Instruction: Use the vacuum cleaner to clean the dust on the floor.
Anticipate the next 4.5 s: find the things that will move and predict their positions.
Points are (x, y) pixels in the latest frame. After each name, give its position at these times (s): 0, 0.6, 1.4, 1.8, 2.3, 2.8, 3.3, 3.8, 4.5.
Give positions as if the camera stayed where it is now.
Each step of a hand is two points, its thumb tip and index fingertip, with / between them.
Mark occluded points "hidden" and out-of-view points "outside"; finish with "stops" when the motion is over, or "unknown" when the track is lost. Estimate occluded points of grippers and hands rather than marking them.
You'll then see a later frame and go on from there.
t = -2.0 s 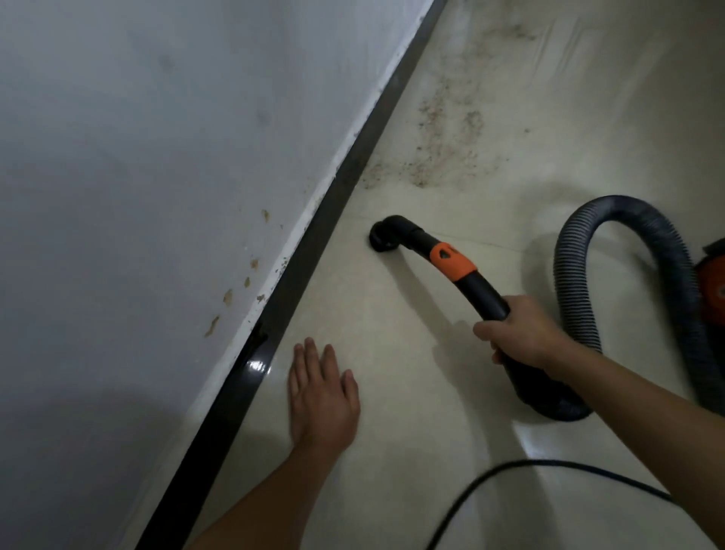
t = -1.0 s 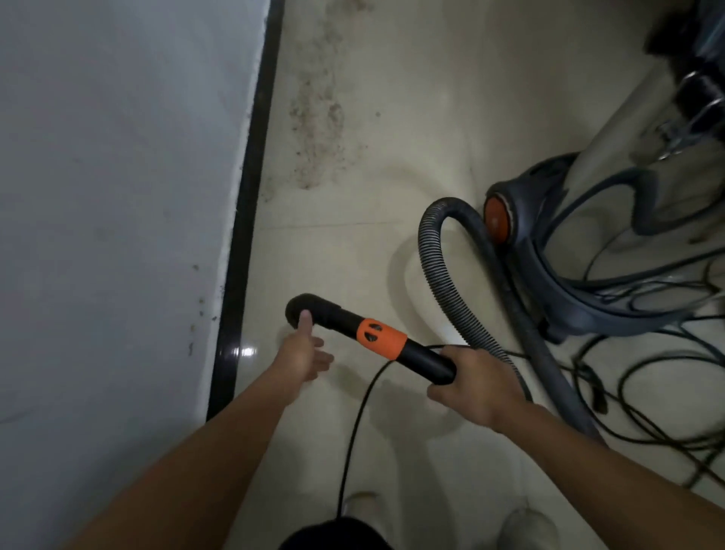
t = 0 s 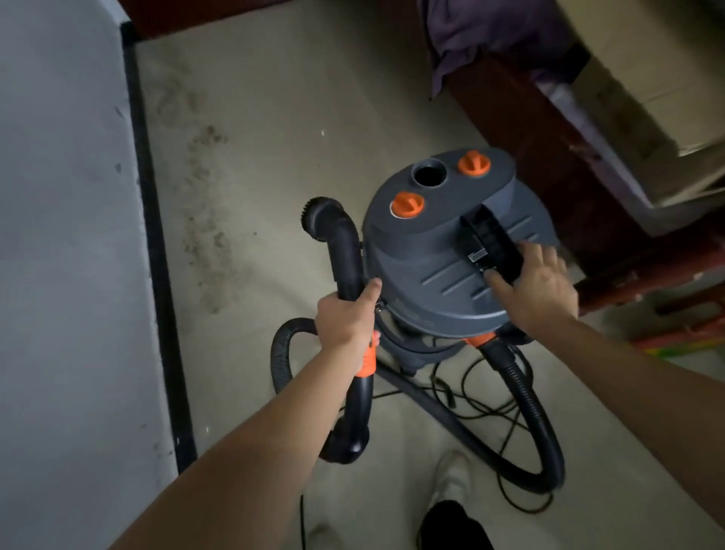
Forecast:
black vacuum hose wand with orange collar and brush nozzle: (365, 354) (397, 270) (344, 132) (321, 77) (294, 45) (280, 14) outside (194, 8) (163, 96)
grey and steel vacuum cleaner canister with orange knobs: (453, 249) (411, 221) (378, 143) (352, 116) (348, 101) (354, 83) (336, 64) (336, 53) (336, 53)
left hand: (378, 278)/(368, 308) (388, 215)/(380, 230) (335, 85)/(326, 104) (311, 41)/(305, 55) (289, 11)/(283, 24) outside outside outside (88, 95)/(127, 128)
right hand: (489, 272)/(518, 250) (449, 178)/(471, 173) (380, 48)/(400, 48) (347, 4)/(366, 5) outside outside outside (249, 12)/(251, 6) (202, 107)/(205, 97)

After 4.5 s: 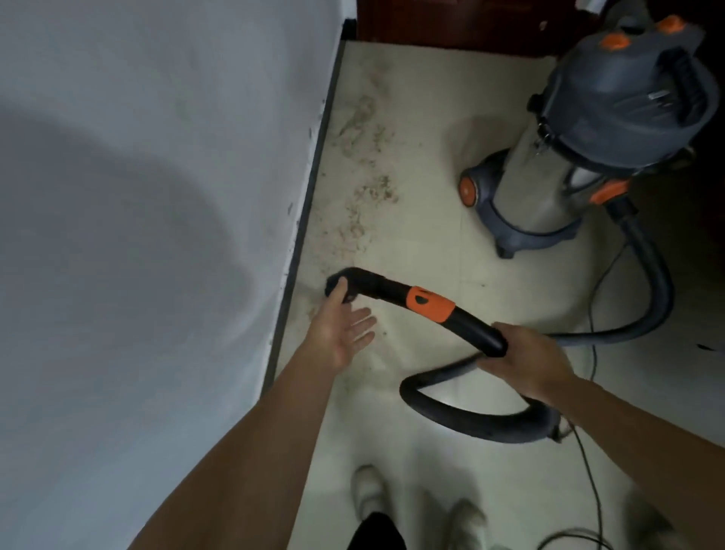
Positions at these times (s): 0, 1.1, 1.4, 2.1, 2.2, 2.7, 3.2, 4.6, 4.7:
black vacuum hose wand with orange collar and brush nozzle: (431, 304) (423, 449) (425, 398) (410, 379) (405, 372) (407, 395) (404, 427) (337, 419) (333, 415)
left hand: (351, 279)/(363, 306) (335, 489)/(329, 497) (313, 457)/(301, 456) (316, 458)/(302, 448) (317, 457)/(302, 446) (316, 459)/(299, 444) (315, 460)/(300, 448) (304, 471)/(292, 458) (304, 470)/(291, 458)
right hand: (479, 361)/(491, 353) (435, 490)/(440, 488) (430, 431)/(437, 431) (416, 410)/(422, 406) (412, 404)/(417, 401) (422, 431)/(424, 428) (421, 467)/(422, 465) (358, 449)/(361, 446) (354, 445)/(355, 442)

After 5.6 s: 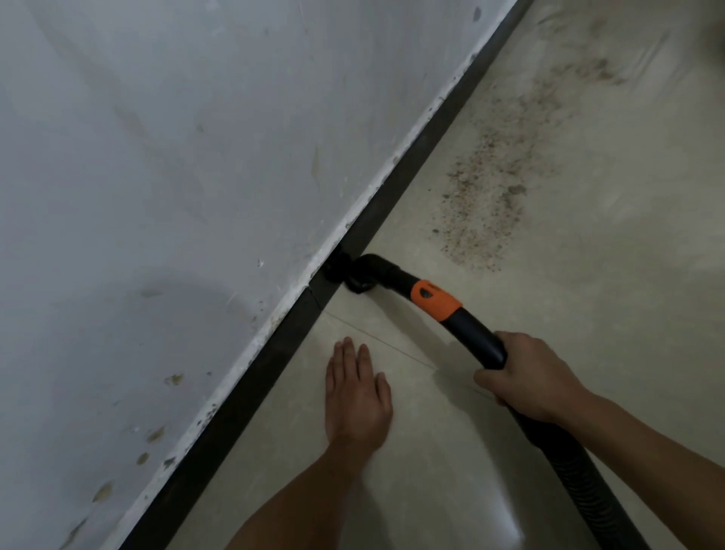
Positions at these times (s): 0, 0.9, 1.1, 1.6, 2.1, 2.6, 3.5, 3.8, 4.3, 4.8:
black vacuum hose wand with orange collar and brush nozzle: (435, 301) (580, 305) (555, 301) (501, 262) (447, 245) (624, 328) (547, 274) (528, 241) (503, 199) (525, 226)
left hand: (379, 373)/(360, 348) (377, 376)/(360, 355) (376, 375)/(360, 353) (377, 377)/(361, 355) (378, 377)/(360, 355) (374, 376)/(358, 358) (420, 271)/(403, 260) (420, 269)/(402, 259) stops
right hand: (481, 376)/(489, 363) (589, 394)/(602, 390) (572, 384)/(586, 376) (520, 336)/(533, 330) (457, 320)/(469, 314) (640, 418)/(658, 413) (560, 345)/(572, 341) (537, 306)/(547, 298) (517, 254)/(526, 248) (555, 282)/(565, 270)

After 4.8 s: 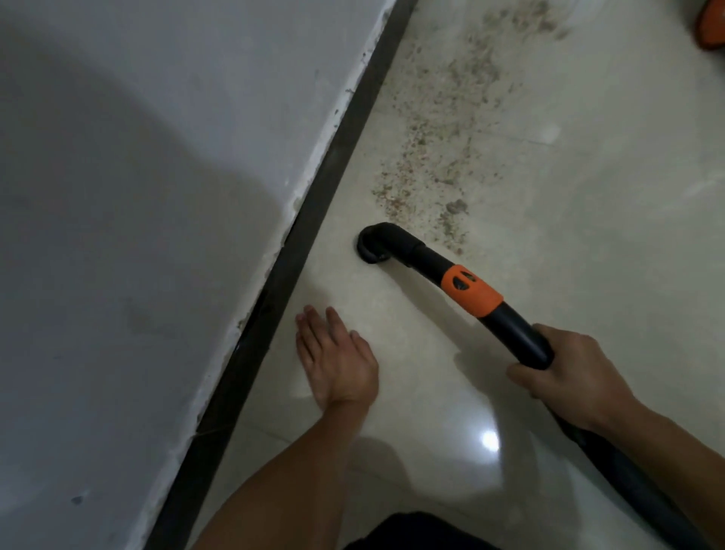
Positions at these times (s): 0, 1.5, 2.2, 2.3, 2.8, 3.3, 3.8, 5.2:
black vacuum hose wand with orange collar and brush nozzle: (471, 291) (595, 270) (583, 250) (584, 254) (524, 268) (493, 230) (460, 160) (545, 244)
left hand: (351, 335)/(328, 317) (370, 303)/(337, 303) (362, 301)/(325, 302) stops
right hand: (511, 371)/(522, 360) (603, 354)/(614, 352) (614, 326)/(619, 313) (630, 322)/(617, 302) (556, 335)/(570, 319) (529, 300)/(542, 295) (481, 228)/(490, 226) (574, 323)/(590, 318)

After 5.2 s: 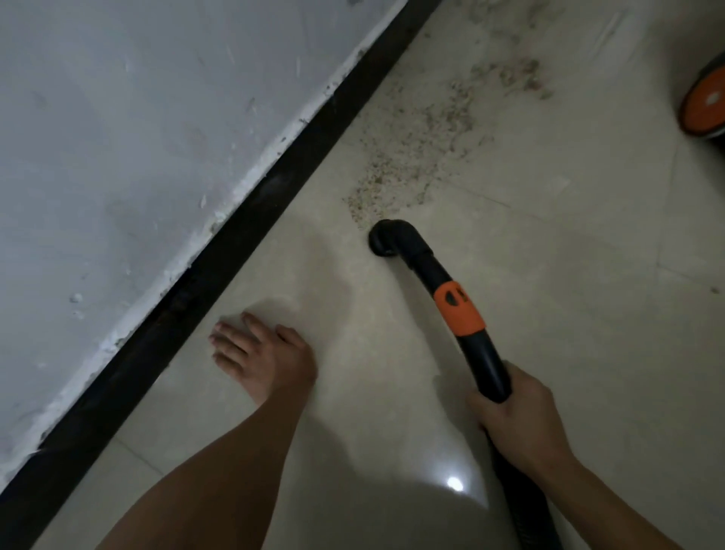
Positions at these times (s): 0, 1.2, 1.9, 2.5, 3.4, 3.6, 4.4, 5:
black vacuum hose wand with orange collar and brush nozzle: (459, 308) (410, 206) (388, 232) (515, 239) (476, 186) (459, 182) (452, 180) (615, 259)
left hand: (278, 333)/(245, 322) (278, 330)/(246, 324) (276, 332)/(245, 327) (326, 283)/(311, 255) (351, 226)/(322, 210) (350, 222)/(321, 211) (346, 231)/(322, 222) (378, 216)/(363, 194)
right hand: (471, 398)/(486, 398) (418, 282)/(429, 279) (418, 307)/(424, 290) (530, 318)/(540, 314) (501, 238)/(505, 226) (485, 232)/(491, 222) (477, 240)/(486, 234) (611, 340)/(621, 335)

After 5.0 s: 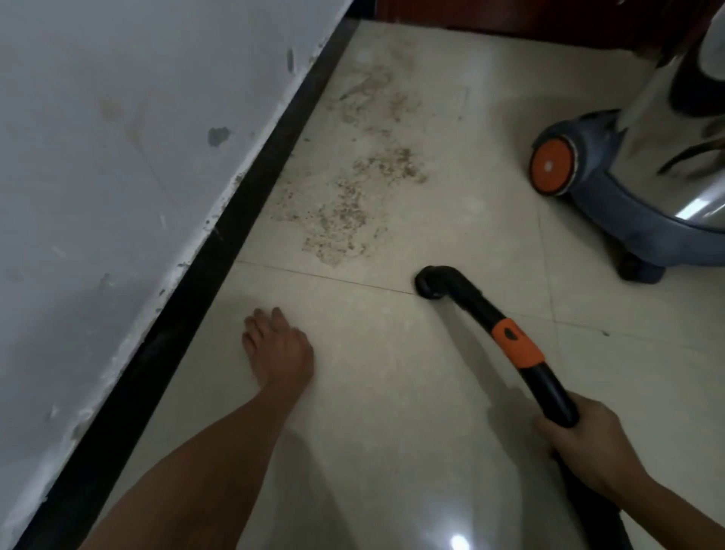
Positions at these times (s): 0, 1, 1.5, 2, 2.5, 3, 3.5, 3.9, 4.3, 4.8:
black vacuum hose wand with orange collar and brush nozzle: (518, 344) (457, 312) (546, 325) (414, 284) (375, 276) (371, 213) (329, 202) (347, 218) (368, 243) (334, 197)
left hand: (292, 335)/(272, 314) (294, 334)/(274, 318) (296, 335)/(275, 317) (298, 334)/(278, 319) (280, 282)/(262, 269) (282, 284)/(265, 277) (281, 281)/(263, 274) (279, 281)/(264, 273) (279, 283)/(264, 276) (280, 287)/(265, 278)
right hand: (539, 430)/(545, 424) (485, 385)/(488, 375) (558, 405)/(566, 399) (434, 350)/(441, 343) (404, 335)/(411, 326) (388, 268)/(396, 262) (349, 255)/(354, 250) (376, 268)/(382, 259) (399, 292)/(400, 280) (359, 250)/(361, 242)

